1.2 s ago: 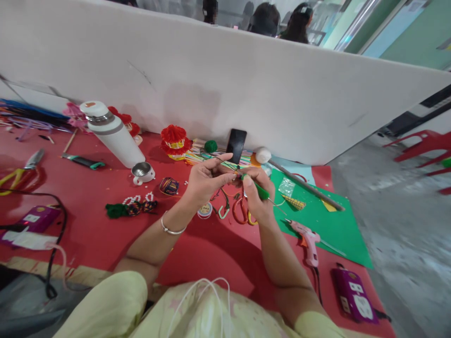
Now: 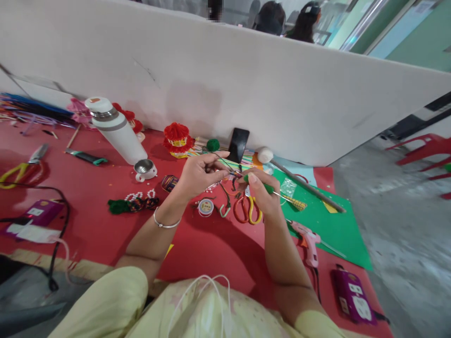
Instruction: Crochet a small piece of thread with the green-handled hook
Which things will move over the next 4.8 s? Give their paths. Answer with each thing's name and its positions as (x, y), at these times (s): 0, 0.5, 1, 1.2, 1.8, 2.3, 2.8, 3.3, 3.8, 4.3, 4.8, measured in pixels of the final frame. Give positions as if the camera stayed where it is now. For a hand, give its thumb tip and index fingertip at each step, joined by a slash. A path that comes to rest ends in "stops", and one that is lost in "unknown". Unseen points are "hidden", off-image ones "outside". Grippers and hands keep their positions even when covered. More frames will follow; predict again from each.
left hand: (231, 174)/(227, 170) (233, 173)/(230, 159) (231, 178)/(234, 164) (230, 179)/(233, 166) (230, 181)/(234, 170) (230, 181)/(234, 169) (230, 182)/(235, 170) (231, 183)/(235, 172) (236, 183)/(239, 169) (238, 177)/(236, 162) (237, 178)/(235, 150)
right hand: (249, 175)/(239, 185) (241, 177)/(235, 175) (251, 178)/(238, 175) (252, 176)/(242, 179) (249, 179)/(245, 181) (251, 178)/(245, 180) (251, 177)/(247, 182) (252, 179)/(246, 180) (252, 176)/(246, 179) (242, 183)/(236, 174) (244, 180)/(236, 172)

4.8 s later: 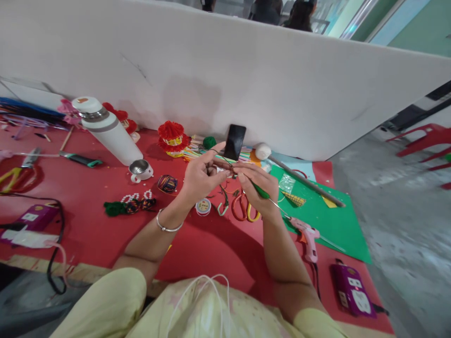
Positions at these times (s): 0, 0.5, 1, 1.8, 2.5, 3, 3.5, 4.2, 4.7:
green-handled crochet hook: (257, 188) (247, 189) (256, 179) (258, 180) (260, 181) (262, 187) (247, 199) (260, 191) (259, 182)
left hand: (232, 176)/(229, 148) (228, 162)/(223, 145) (230, 162)/(227, 161) (227, 187)/(233, 170) (227, 185)/(233, 173) (225, 179)/(228, 175) (230, 169)/(230, 157) (226, 178)/(228, 168) (234, 175)/(233, 160)
right hand: (239, 178)/(230, 171) (232, 177)/(226, 169) (244, 170)/(237, 168) (250, 177)/(243, 182) (246, 179)/(239, 182) (240, 183)/(234, 184) (229, 185)/(224, 177) (240, 191)/(232, 187) (242, 181)/(236, 174)

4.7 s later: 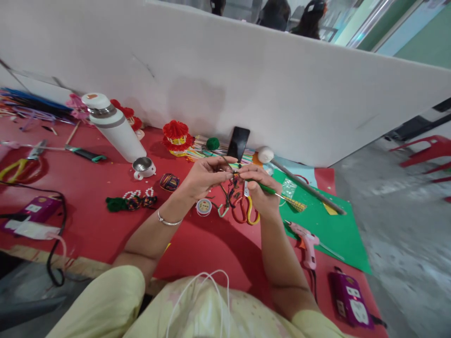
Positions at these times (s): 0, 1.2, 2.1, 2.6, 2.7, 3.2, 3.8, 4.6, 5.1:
green-handled crochet hook: (262, 186) (256, 196) (264, 194) (256, 189) (255, 189) (262, 190) (257, 182) (258, 185) (264, 193)
multicolored crocheted thread piece: (230, 189) (226, 187) (224, 187) (228, 187) (229, 188) (227, 187) (226, 187) (223, 189) (221, 189)
left hand: (237, 178)/(237, 162) (235, 172)/(234, 158) (228, 174)/(230, 163) (237, 176)/(237, 161) (239, 176)/(234, 158) (231, 172)/(233, 158) (234, 171)/(230, 158) (230, 173)/(232, 163) (225, 178)/(232, 169)
right hand: (245, 184)/(240, 176) (234, 191)/(236, 177) (244, 192)/(237, 184) (238, 185)/(233, 175) (235, 183)/(232, 173) (241, 190)/(239, 175) (252, 179)/(238, 173) (245, 186)/(240, 177) (239, 196)/(238, 185)

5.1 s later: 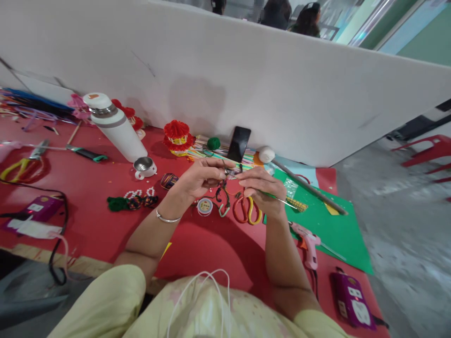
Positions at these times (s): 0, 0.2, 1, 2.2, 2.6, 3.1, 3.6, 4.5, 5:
green-handled crochet hook: (266, 193) (268, 197) (249, 199) (267, 190) (252, 192) (262, 180) (264, 182) (266, 185) (267, 188)
left hand: (226, 178)/(233, 168) (224, 181)/(235, 173) (239, 175)/(239, 159) (228, 184)/(235, 177) (239, 175)/(235, 158) (236, 179)/(237, 169) (235, 178)/(235, 174) (236, 184)/(238, 174) (234, 184)/(236, 175)
right hand: (241, 196)/(239, 184) (241, 201)/(239, 188) (231, 186)/(235, 176) (249, 196)/(240, 190) (233, 185)/(234, 173) (259, 180)/(248, 176) (261, 182)/(249, 178) (258, 185)/(250, 184) (254, 191)/(246, 188)

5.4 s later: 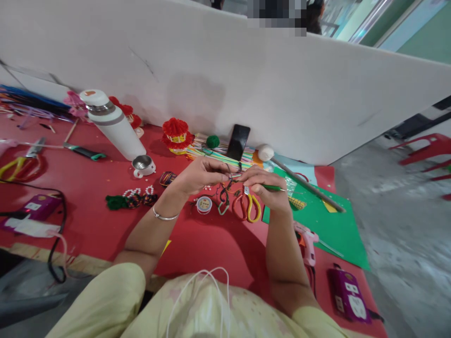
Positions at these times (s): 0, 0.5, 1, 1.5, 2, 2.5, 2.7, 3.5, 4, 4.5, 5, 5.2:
green-handled crochet hook: (266, 187) (266, 186) (264, 190) (254, 194) (254, 192) (247, 198) (255, 195) (262, 194) (260, 184) (259, 184) (250, 193) (256, 192)
left hand: (233, 182)/(236, 172) (233, 181)/(235, 174) (231, 176)/(233, 173) (232, 173)/(230, 166) (234, 169)/(233, 158) (238, 170)/(234, 163) (232, 171)/(232, 163) (227, 174)/(227, 169) (236, 179)/(236, 170) (240, 173)/(234, 167) (237, 168)/(233, 158) (239, 167)/(234, 157)
right hand: (250, 189)/(243, 186) (249, 188)/(242, 184) (241, 188)/(236, 184) (232, 189)/(229, 179) (235, 186)/(231, 177) (228, 184)/(229, 177) (232, 190)/(232, 178) (240, 192)/(235, 187) (249, 185)/(238, 181) (244, 180)/(240, 172) (232, 181)/(234, 172) (238, 184)/(237, 174)

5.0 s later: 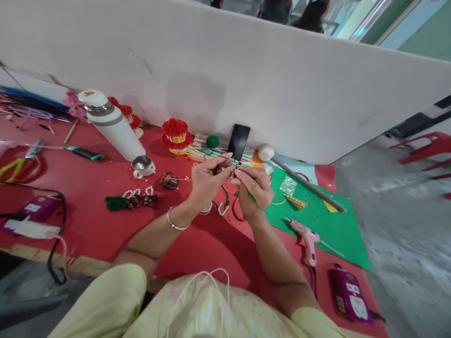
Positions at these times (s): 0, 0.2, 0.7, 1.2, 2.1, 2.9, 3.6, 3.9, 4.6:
green-handled crochet hook: (250, 193) (256, 193) (264, 188) (268, 192) (256, 189) (249, 190) (262, 193) (268, 193) (267, 190)
left hand: (236, 168)/(233, 158) (239, 168)/(234, 157) (236, 167)/(233, 156) (233, 167)/(232, 158) (236, 169)/(232, 149) (236, 170)/(231, 151) (229, 170)/(233, 158) stops
right hand: (232, 181)/(234, 173) (238, 185)/(237, 175) (244, 187)/(240, 175) (242, 191)/(240, 179) (236, 184)/(233, 175) (231, 180)/(230, 172) (236, 190)/(237, 178) (242, 194)/(240, 182) (245, 190)/(241, 182)

